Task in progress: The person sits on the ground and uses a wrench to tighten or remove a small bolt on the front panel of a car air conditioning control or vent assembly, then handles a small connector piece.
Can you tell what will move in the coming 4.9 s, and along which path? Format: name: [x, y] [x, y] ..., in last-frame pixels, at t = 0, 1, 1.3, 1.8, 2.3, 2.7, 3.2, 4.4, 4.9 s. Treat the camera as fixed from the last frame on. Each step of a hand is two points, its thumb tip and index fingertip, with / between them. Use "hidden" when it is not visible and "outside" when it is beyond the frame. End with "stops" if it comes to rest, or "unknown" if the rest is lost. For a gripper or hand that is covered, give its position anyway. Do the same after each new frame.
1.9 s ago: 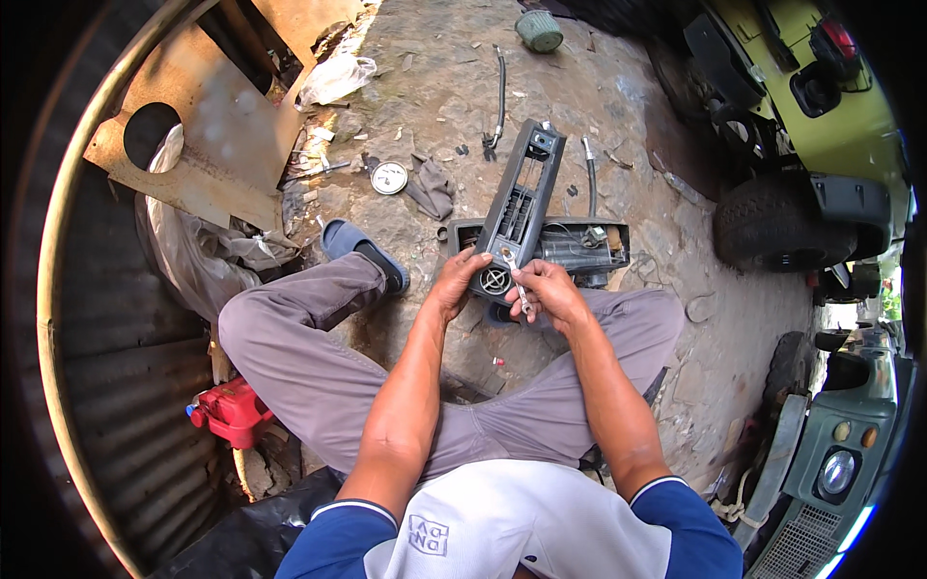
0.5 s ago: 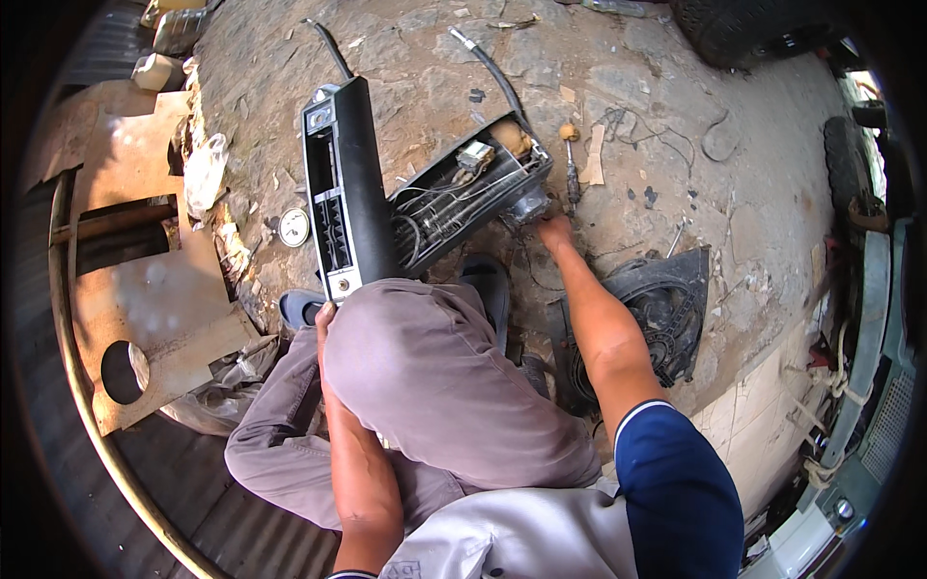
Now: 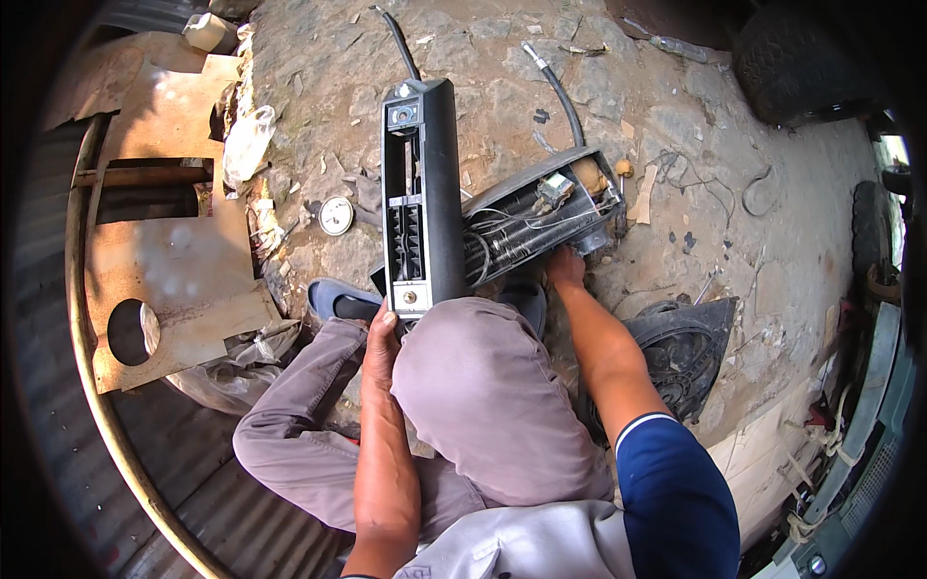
dark grey air conditioner vent panel: [420, 200] [432, 215] stops
silver open-ended wrench: hidden hidden [725, 250] [488, 317] [481, 307] [478, 304] [496, 259] [479, 312] [480, 275]
left hand: [392, 316]/[407, 289] [411, 300]/[424, 261] [415, 296]/[428, 256] [414, 290]/[430, 258] [418, 294]/[434, 267] [416, 293]/[432, 267] [418, 289]/[435, 263] [421, 289]/[436, 272] [420, 289]/[437, 270]
right hand: [551, 253]/[556, 250] [625, 264]/[620, 259] [730, 239]/[717, 218] [481, 313]/[482, 301] [465, 298]/[476, 301] [461, 298]/[474, 302] [481, 278]/[486, 257] [471, 312]/[474, 297] [484, 276]/[481, 271]

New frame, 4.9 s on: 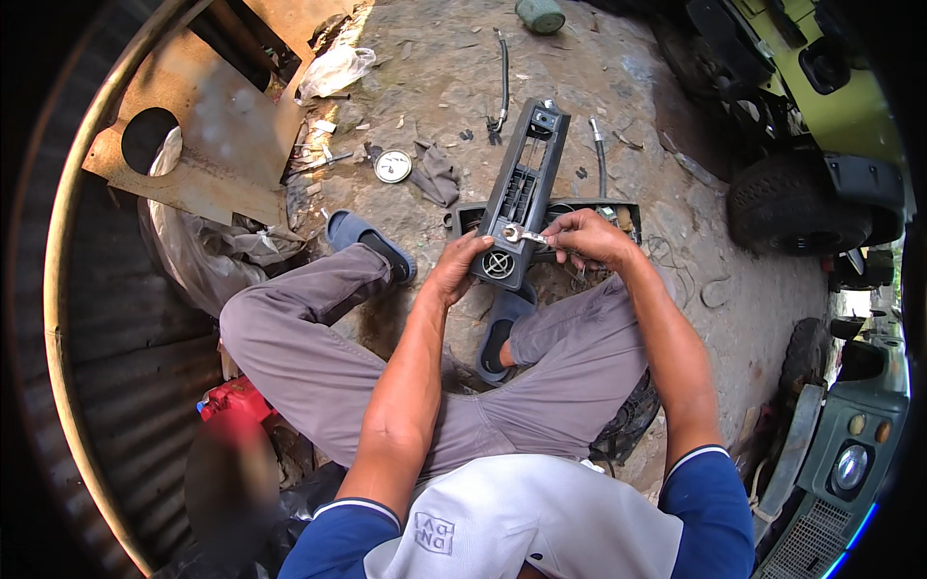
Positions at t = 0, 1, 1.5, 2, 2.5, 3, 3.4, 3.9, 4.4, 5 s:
silver open-ended wrench: [546, 242] [556, 211] [540, 258] [546, 239] [519, 204] [545, 269] [533, 262] [520, 206] [557, 266] [536, 262]
right hand: [552, 242]/[545, 241] [566, 215]/[565, 218] [545, 258]/[544, 261] [553, 240]/[554, 243] [535, 197]/[532, 189] [551, 267]/[548, 273] [537, 260]/[535, 268] [530, 200]/[532, 190] [561, 264]/[561, 273] [538, 262]/[538, 271]

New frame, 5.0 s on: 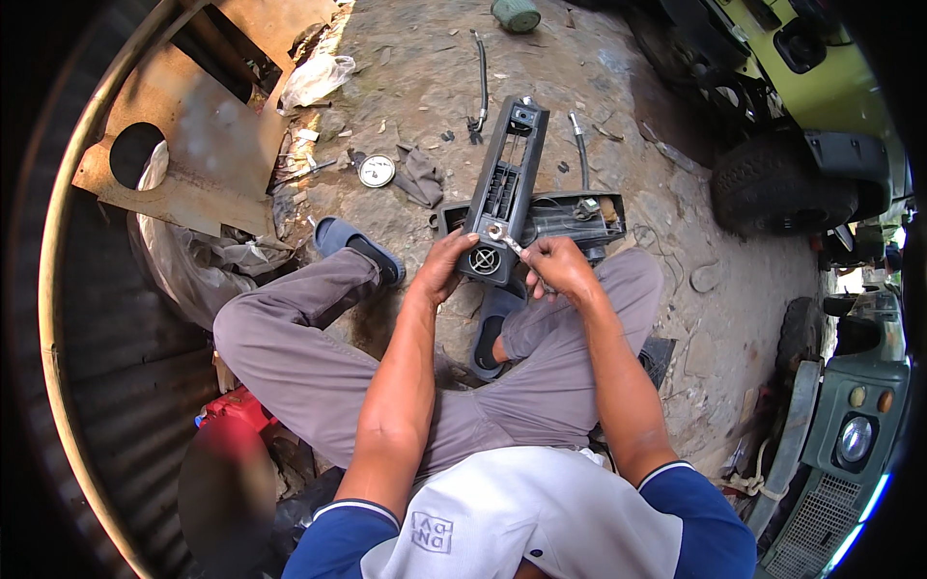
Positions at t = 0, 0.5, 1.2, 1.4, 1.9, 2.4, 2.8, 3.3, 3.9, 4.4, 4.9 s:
silver open-ended wrench: [521, 255] [521, 210] [539, 259] [521, 270] [509, 267] [529, 226] [516, 198] [491, 236] [482, 238] [484, 233] [487, 230]
right hand: [524, 254]/[524, 263] [527, 208]/[533, 207] [543, 254]/[545, 266] [521, 264]/[520, 275] [509, 258]/[508, 268] [534, 227]/[535, 229] [527, 194]/[529, 185] [494, 243]/[499, 226] [500, 244]/[495, 226] [500, 239]/[496, 227] [502, 238]/[503, 227]

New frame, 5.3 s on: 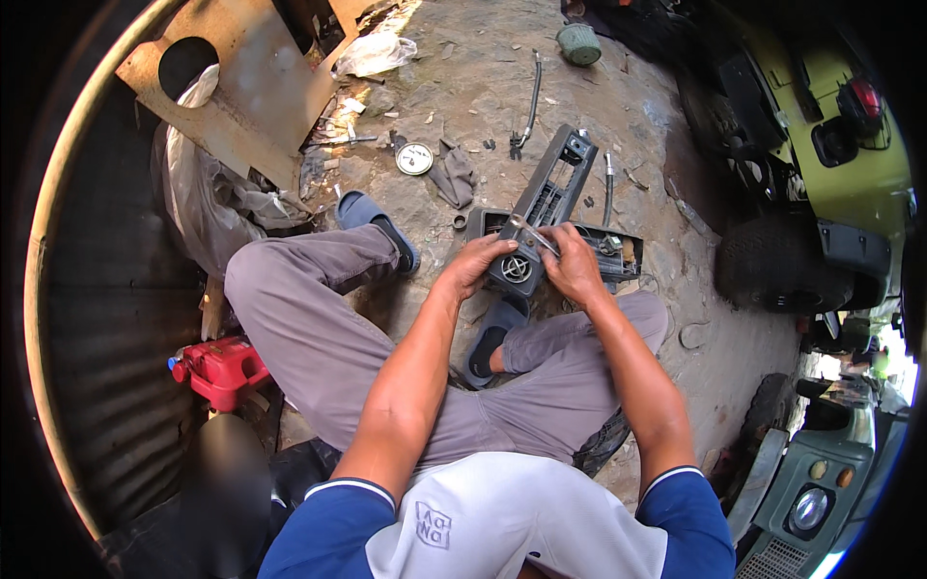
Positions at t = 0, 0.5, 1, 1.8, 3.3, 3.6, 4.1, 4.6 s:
silver open-ended wrench: [539, 239] [563, 262] [533, 288] [527, 282] [585, 230] [536, 245] [538, 244] [543, 238]
right hand: [543, 249]/[543, 232] [565, 264]/[570, 276] [537, 272]/[531, 280] [529, 267]/[526, 276] [575, 238]/[581, 243] [532, 251]/[537, 240] [535, 249]/[541, 242] [537, 246]/[544, 238]

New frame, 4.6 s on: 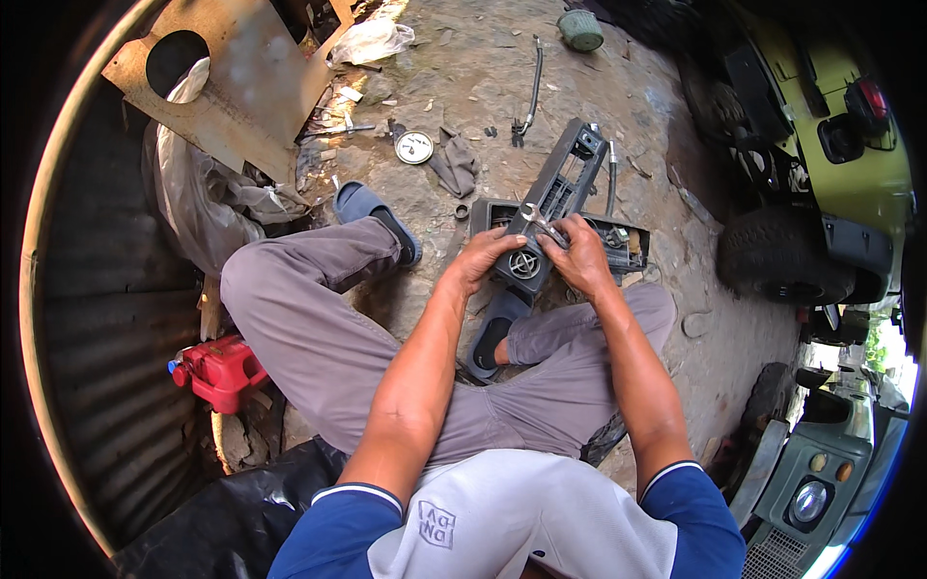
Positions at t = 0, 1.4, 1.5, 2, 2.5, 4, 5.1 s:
silver open-ended wrench: [549, 230] [549, 231] [547, 231] [547, 232] [546, 232] [547, 232] [590, 241]
right hand: [544, 238]/[550, 230] [551, 242]/[548, 224] [549, 241]/[547, 226] [544, 241]/[548, 231] [546, 241]/[550, 228] [547, 240]/[552, 230] [583, 243]/[586, 242]

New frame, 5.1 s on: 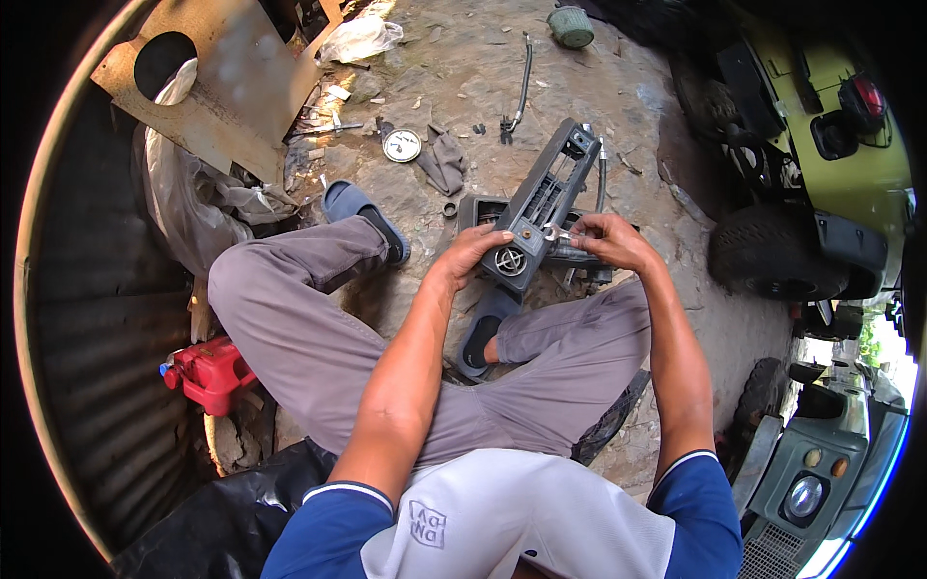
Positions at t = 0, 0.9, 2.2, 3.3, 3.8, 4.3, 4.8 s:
silver open-ended wrench: [578, 239] [560, 233] [544, 263] [532, 273] [564, 239] [543, 269] [565, 246]
right hand: [570, 241]/[574, 239] [548, 236]/[567, 244] [539, 248]/[544, 260] [534, 255]/[531, 267] [554, 239]/[572, 244] [538, 252]/[543, 267] [554, 239]/[569, 248]

